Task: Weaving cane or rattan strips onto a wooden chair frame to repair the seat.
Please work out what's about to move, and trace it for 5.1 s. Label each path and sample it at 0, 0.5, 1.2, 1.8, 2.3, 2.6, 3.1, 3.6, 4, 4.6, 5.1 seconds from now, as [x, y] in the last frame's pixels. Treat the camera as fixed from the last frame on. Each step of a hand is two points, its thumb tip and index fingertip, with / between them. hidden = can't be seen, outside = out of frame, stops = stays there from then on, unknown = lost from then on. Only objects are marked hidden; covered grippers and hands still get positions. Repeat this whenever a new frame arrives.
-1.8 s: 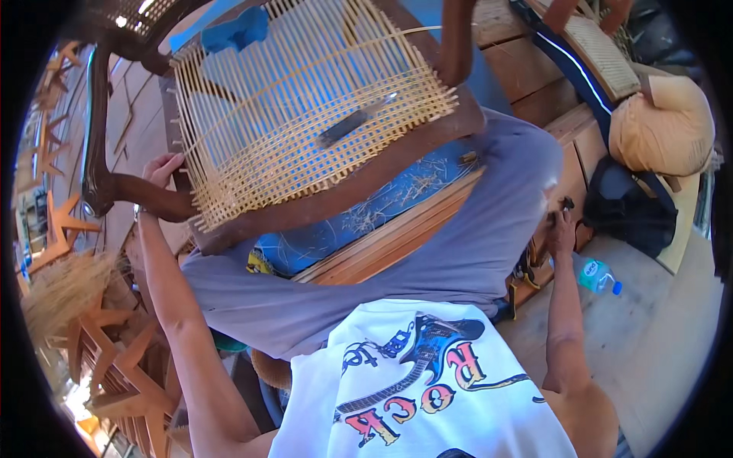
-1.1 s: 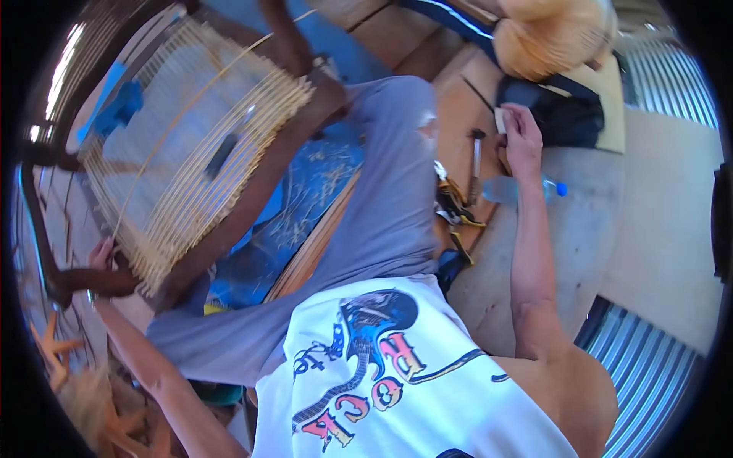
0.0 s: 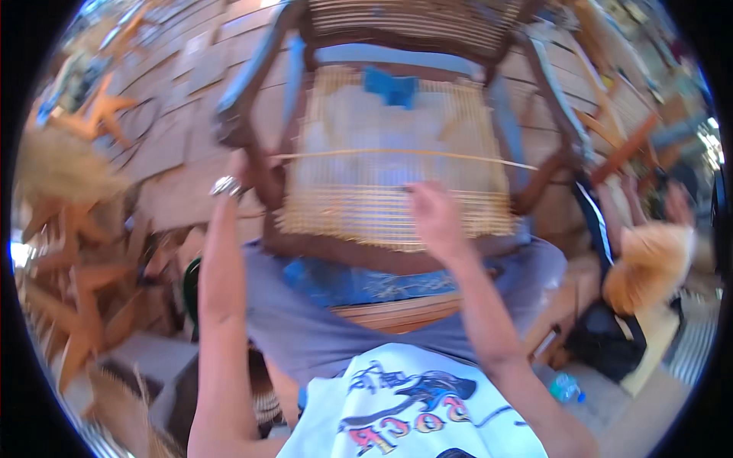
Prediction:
small metal cutting tool: [408, 189] [365, 176] [290, 145] hidden hidden hidden hidden hidden hidden hidden hidden
long thin cane strip: [384, 151] [389, 154] [369, 154] [360, 150] [368, 148] [366, 150] [381, 149] stops
left hand: [270, 165]/[269, 159] [266, 152]/[262, 160] [272, 146]/[277, 154] [267, 137]/[278, 141] [280, 145]/[280, 146] [285, 145]/[280, 149] stops
right hand: [412, 199]/[408, 189] [360, 183]/[359, 178] [296, 148]/[294, 144] [288, 157]/[282, 149] [294, 153]/[292, 153] stops

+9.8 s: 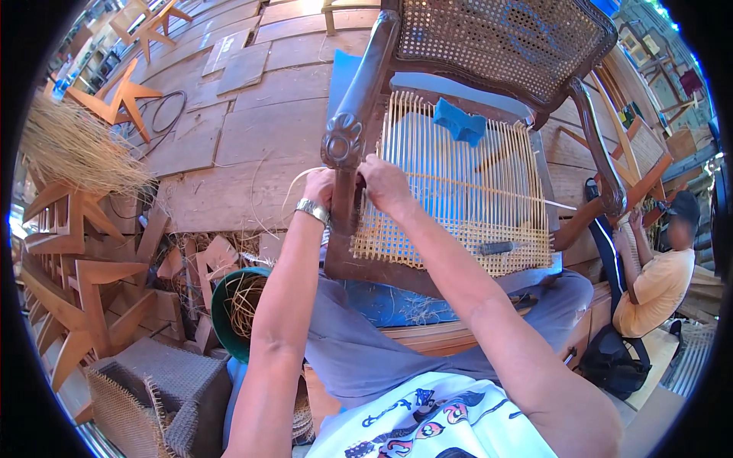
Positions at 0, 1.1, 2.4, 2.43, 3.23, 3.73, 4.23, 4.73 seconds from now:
small metal cutting tool: hidden hidden [426, 189] [427, 194] [398, 182] [411, 181] [413, 175] [424, 185]
left hand: [348, 169]/[346, 173] [349, 168]/[349, 175] [349, 159]/[350, 162] [347, 160]/[346, 161] [336, 167]/[343, 168] [356, 156]/[353, 161] [318, 163]/[315, 150] [342, 169]/[345, 164]
right hand: [366, 176]/[361, 176] [366, 176]/[363, 175] [430, 194]/[427, 184] [432, 203]/[429, 193] [406, 188]/[402, 180] [417, 190]/[413, 182] [420, 184]/[416, 176] [431, 192]/[427, 187]

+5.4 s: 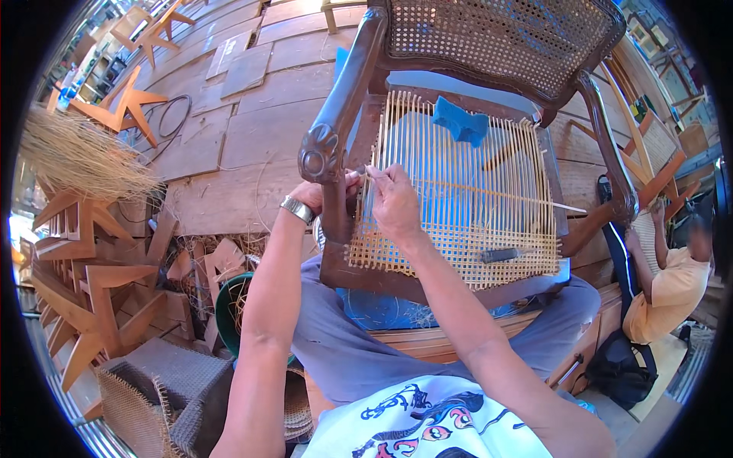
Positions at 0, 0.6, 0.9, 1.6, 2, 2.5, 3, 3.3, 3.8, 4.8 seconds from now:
small metal cutting tool: [363, 171] hidden hidden [369, 181] [362, 186] [362, 180] [369, 178] [365, 177] hidden hidden
right hand: [376, 183]/[370, 171] [359, 183]/[354, 176] [382, 165]/[379, 161] [370, 165]/[374, 166] [354, 167]/[362, 172] [355, 157]/[363, 167] [372, 159]/[380, 171] [367, 159]/[372, 169] [362, 159]/[370, 171] [354, 162]/[364, 172]

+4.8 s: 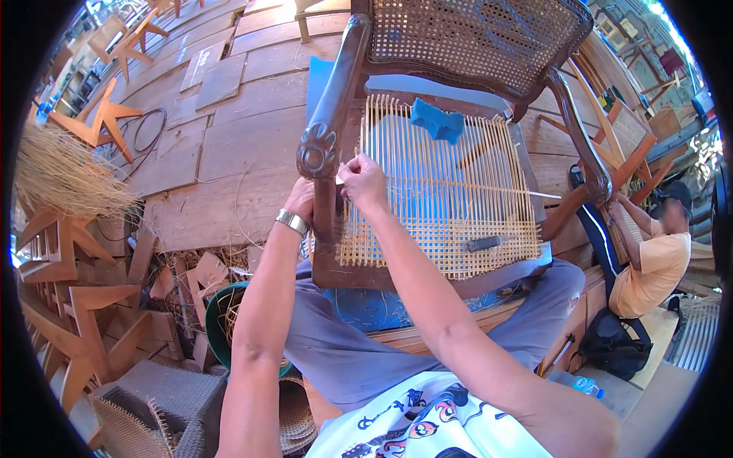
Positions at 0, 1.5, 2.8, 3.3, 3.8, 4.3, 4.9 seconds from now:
small metal cutting tool: hidden hidden hidden [373, 164] [561, 293] [567, 341] hidden
long thin cane strip: [431, 180] [433, 179] [436, 180] [443, 180] [459, 184] [466, 184] [469, 183]
left hand: [333, 177]/[335, 180] [327, 174]/[333, 175] [333, 174]/[337, 181] [339, 166]/[340, 178] [323, 178]/[323, 180] [302, 176]/[295, 187] [330, 176]/[327, 188]
right hand: [341, 164]/[351, 173] [340, 160]/[348, 168] [350, 157]/[358, 163] [376, 150]/[384, 155] [566, 285]/[564, 287] [551, 350]/[552, 349] [572, 211]/[571, 207]

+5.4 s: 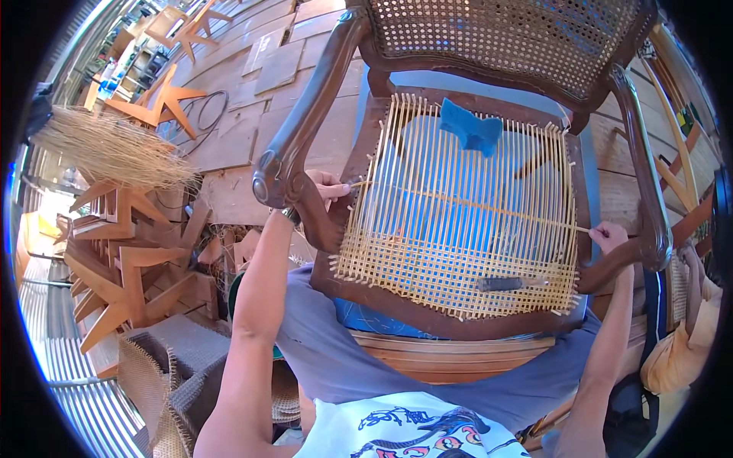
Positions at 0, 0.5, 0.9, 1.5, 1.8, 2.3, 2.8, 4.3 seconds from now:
long thin cane strip: [454, 200] [450, 203] [444, 208] [432, 203] stops
bundle of coiled cane strips: [245, 292] [245, 292] [245, 292] [245, 292] [245, 292] [245, 292] [270, 310] [245, 329]
left hand: [349, 186]/[337, 196] [332, 199]/[326, 201] [328, 198]/[325, 194] [250, 198]/[226, 188] [216, 320]/[213, 315] [258, 317]/[250, 317] [261, 308]/[250, 306] [232, 326]/[233, 322]
right hand: [593, 231]/[596, 231] [595, 239]/[603, 243] [635, 259]/[637, 257] [616, 241]/[616, 235] [644, 259]/[648, 257] [616, 295]/[627, 289] [614, 296]/[626, 289] [392, 292]/[386, 268]

